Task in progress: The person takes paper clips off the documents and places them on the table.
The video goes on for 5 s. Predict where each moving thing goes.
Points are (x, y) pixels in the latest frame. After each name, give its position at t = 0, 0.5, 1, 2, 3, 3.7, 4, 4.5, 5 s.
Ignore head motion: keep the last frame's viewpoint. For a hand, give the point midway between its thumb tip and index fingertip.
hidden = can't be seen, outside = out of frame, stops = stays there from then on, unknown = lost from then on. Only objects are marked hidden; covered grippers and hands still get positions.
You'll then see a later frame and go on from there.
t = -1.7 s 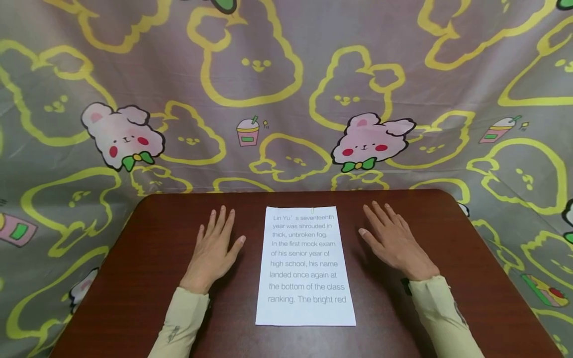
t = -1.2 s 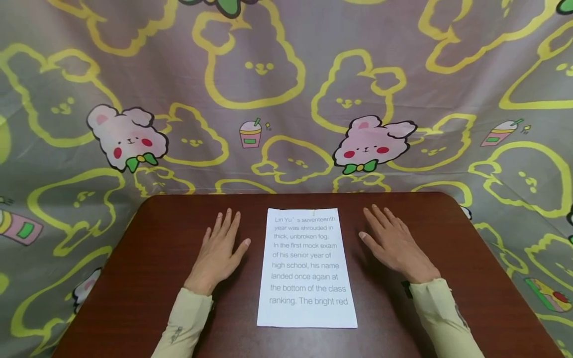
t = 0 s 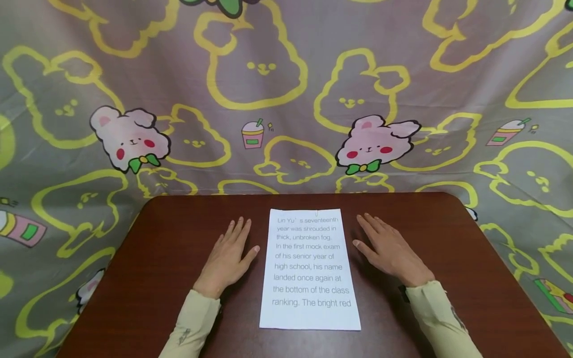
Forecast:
left hand: (253, 234) (256, 239) (257, 243) (264, 252) (270, 255) (272, 256) (274, 256) (276, 257) (269, 254)
right hand: (358, 231) (355, 236) (352, 239) (347, 246) (343, 250) (342, 249) (343, 247) (348, 248) (349, 245)

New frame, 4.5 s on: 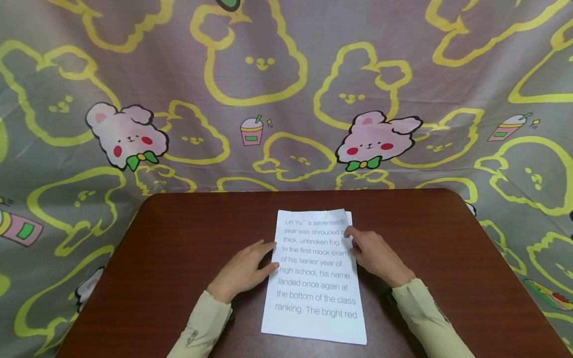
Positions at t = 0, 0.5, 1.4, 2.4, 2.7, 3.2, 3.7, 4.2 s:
stack of printed white sheets: (314, 271) (313, 264) (308, 256) (304, 255) stops
left hand: (276, 255) (270, 251) (265, 231) stops
right hand: (348, 246) (350, 242) (353, 237) (351, 235) (351, 234) (350, 233) (348, 233) (343, 227)

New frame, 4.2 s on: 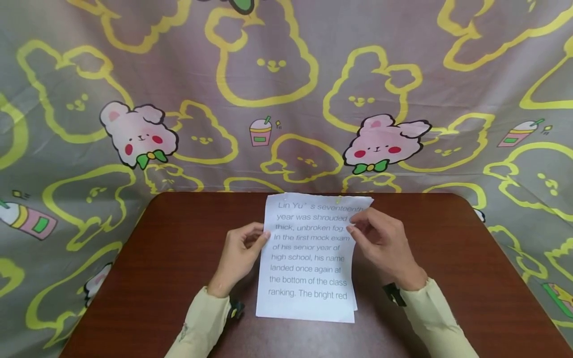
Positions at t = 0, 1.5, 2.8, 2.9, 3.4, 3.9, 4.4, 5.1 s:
pale pink paper clip: (285, 197) (285, 197) hidden hidden hidden hidden hidden (305, 204)
right hand: (350, 229) (322, 208) (297, 203) (296, 204) (297, 206) (296, 210) (297, 209) (300, 207)

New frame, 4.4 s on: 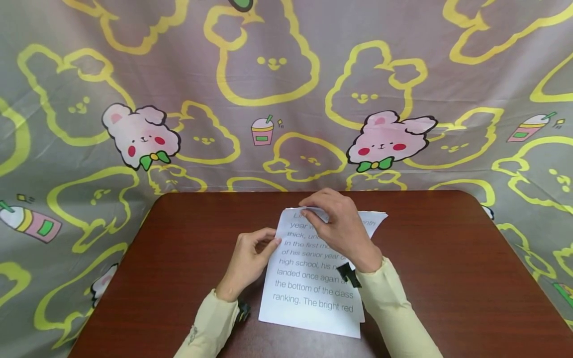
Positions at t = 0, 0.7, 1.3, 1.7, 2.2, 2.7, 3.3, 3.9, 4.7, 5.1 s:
stack of printed white sheets: (316, 265) (316, 265) (314, 264) (311, 262) (309, 260) (305, 256) (300, 251) stops
pale pink paper clip: hidden (307, 204) (313, 203) (318, 200) (328, 197) (337, 192) (353, 186) (367, 184) (376, 188) (373, 193)
left hand: (282, 238) (282, 238) (279, 237) (277, 235) (274, 233) (268, 231) (263, 228) stops
right hand: (299, 210) (303, 207) (308, 204) (314, 202) (324, 197) (333, 193) (349, 188) (365, 183) (375, 189) (371, 194)

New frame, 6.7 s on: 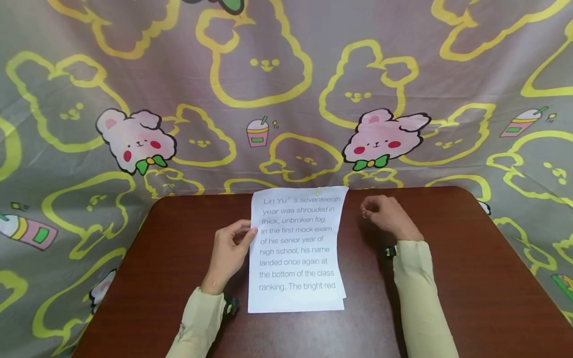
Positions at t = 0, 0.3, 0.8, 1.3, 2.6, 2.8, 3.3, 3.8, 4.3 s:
right hand: (364, 214) (366, 221) (367, 225) (368, 225) (366, 212) (365, 208) (364, 200) (359, 196) (349, 195)

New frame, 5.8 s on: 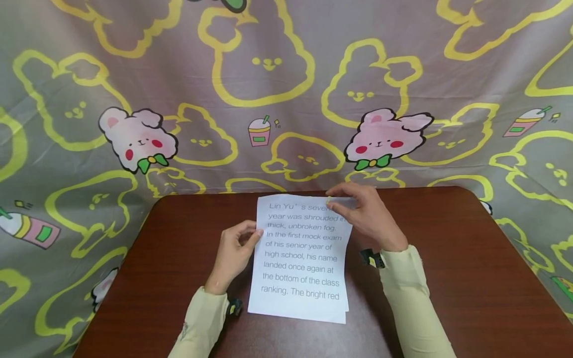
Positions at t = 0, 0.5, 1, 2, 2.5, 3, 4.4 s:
yellow paper clip: (329, 200) (329, 200) (331, 200) (333, 201) (335, 201) (333, 201) (344, 196)
right hand: (327, 203) (326, 204) (328, 205) (331, 203) (332, 204) (331, 205) (342, 200)

